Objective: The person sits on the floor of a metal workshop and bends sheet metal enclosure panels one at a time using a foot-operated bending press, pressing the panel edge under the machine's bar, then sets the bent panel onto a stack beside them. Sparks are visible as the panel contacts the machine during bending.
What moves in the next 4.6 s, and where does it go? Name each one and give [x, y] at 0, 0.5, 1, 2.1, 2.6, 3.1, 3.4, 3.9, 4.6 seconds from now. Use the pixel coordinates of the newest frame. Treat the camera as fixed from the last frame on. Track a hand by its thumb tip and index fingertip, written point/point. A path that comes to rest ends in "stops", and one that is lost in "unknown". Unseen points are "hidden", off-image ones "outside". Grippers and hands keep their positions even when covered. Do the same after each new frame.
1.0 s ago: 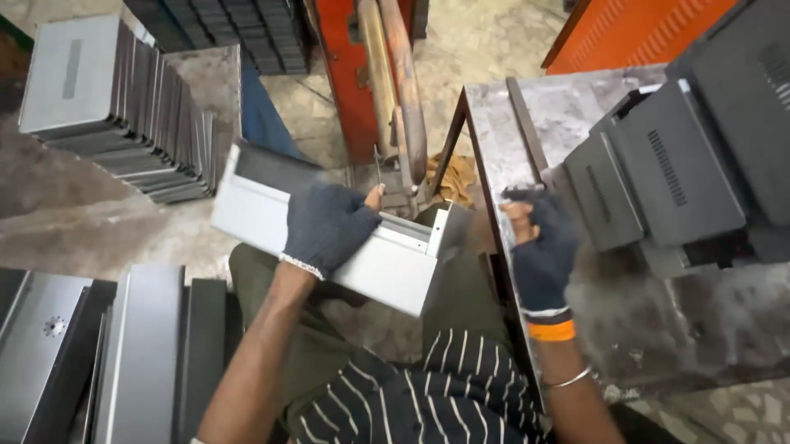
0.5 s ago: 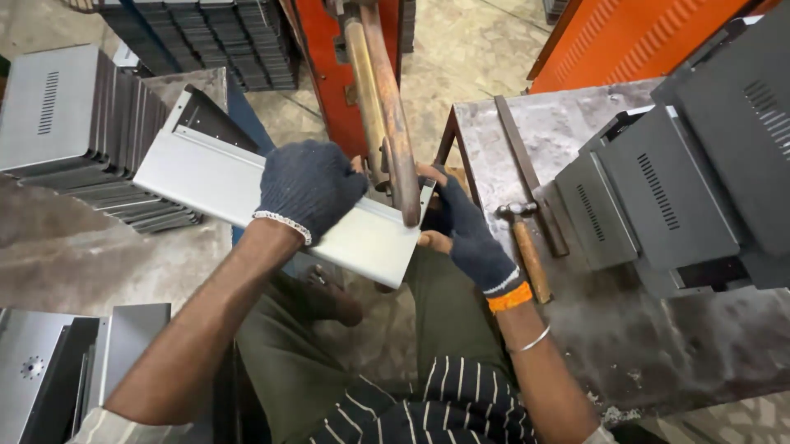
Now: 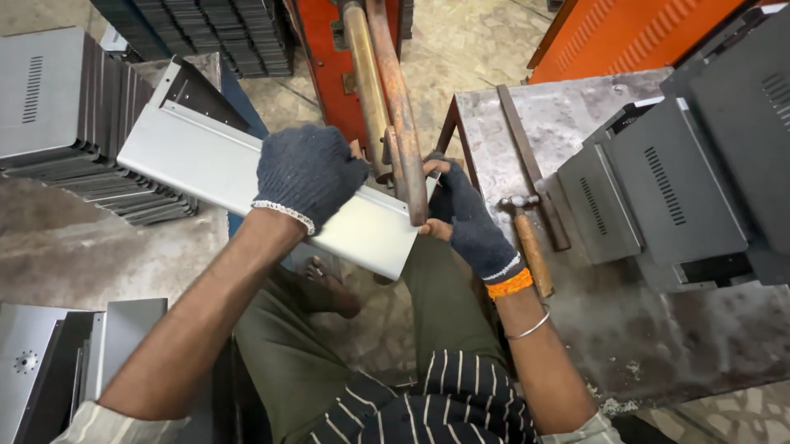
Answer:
light grey bent sheet metal panel: [270, 184] [271, 188] [274, 193] [270, 195] [272, 190] [281, 194] [286, 173] [296, 173] [299, 226]
left hand: [361, 152]/[333, 164] [359, 154]/[331, 172] [360, 157]/[333, 172] [357, 155]/[330, 174] [357, 154]/[331, 171] [363, 163]/[338, 172] [366, 140]/[342, 150] [378, 154]/[363, 149] [371, 178]/[347, 193]
right hand: [417, 228]/[422, 172] [415, 230]/[422, 174] [415, 235]/[424, 174] [414, 234]/[422, 179] [415, 230]/[422, 176] [420, 230]/[425, 181] [475, 158]/[418, 157] [479, 149]/[430, 158] [475, 188]/[491, 171]

